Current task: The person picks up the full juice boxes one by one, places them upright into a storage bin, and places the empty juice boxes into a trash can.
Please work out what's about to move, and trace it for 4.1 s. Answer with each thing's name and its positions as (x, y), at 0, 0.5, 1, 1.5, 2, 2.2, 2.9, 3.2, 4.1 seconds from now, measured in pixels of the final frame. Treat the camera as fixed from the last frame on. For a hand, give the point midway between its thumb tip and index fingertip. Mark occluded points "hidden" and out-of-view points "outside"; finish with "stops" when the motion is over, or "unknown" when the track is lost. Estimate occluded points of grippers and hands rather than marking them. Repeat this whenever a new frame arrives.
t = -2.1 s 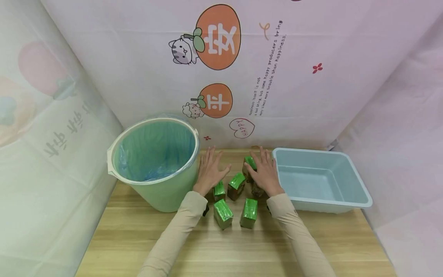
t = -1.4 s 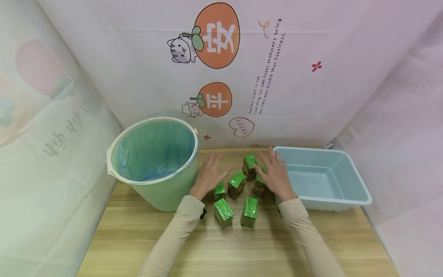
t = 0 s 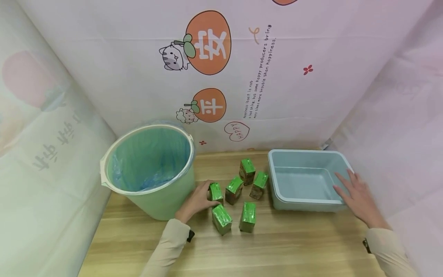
green juice box: (216, 194) (216, 193) (220, 188) (228, 178) (261, 167) (279, 166) (301, 175) (298, 182) (294, 188)
left hand: (222, 192) (222, 192) (226, 184) (234, 174) (267, 165) (286, 164) (310, 172) (306, 179) (298, 190)

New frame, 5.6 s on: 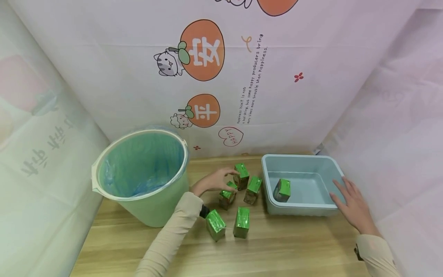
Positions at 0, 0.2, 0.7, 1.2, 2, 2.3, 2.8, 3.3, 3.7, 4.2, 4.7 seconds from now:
green juice box: (227, 195) (228, 194) (229, 193) (229, 194) (241, 175) (251, 172) (279, 168) (306, 175) (307, 184) (304, 191) (301, 194)
left hand: (242, 183) (240, 191) (237, 193) (236, 193) (251, 174) (261, 170) (289, 164) (316, 170) (317, 179) (312, 190) (307, 195)

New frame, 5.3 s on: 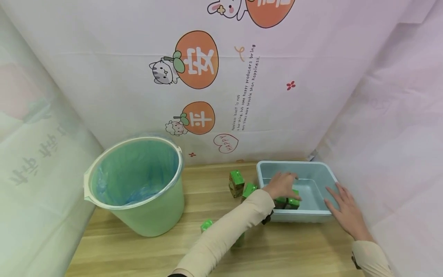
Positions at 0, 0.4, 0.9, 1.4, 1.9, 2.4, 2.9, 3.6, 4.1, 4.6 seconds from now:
green juice box: (236, 183) (236, 183) (236, 183) (236, 183) (238, 184) (237, 183) (238, 174) (250, 160) (273, 161) (298, 172)
left hand: (304, 189) (301, 176) (270, 161) (248, 171) (243, 179) (241, 179) (242, 170) (257, 157) (281, 159) (306, 171)

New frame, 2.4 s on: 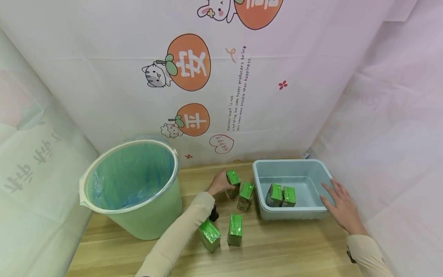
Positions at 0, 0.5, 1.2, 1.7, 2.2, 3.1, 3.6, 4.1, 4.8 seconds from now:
green juice box: (233, 183) (234, 173) (244, 159) (267, 160) (292, 170) (307, 194) (305, 197) stops
left hand: (237, 178) (238, 169) (252, 156) (275, 157) (300, 169) (313, 194) (309, 198) (305, 200) (303, 181)

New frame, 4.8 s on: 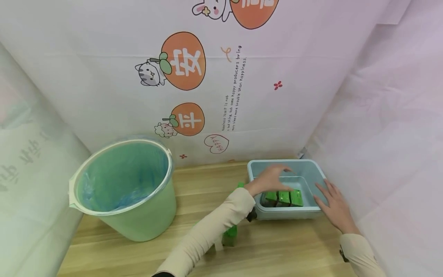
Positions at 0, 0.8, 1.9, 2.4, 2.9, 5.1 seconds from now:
green juice box: (241, 185) (241, 185) (241, 196) (240, 183) (247, 164) (266, 181)
left hand: (297, 181) (256, 179) (248, 191) (246, 178) (253, 159) (266, 179)

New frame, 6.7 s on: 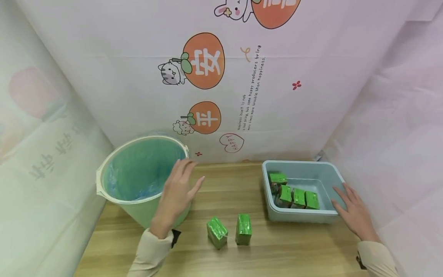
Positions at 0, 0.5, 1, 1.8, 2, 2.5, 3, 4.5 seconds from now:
left hand: (205, 171) (152, 172) (126, 175) stops
right hand: (338, 194) (339, 194) (338, 194) (338, 193) (339, 193) (329, 190) (304, 194) (249, 215)

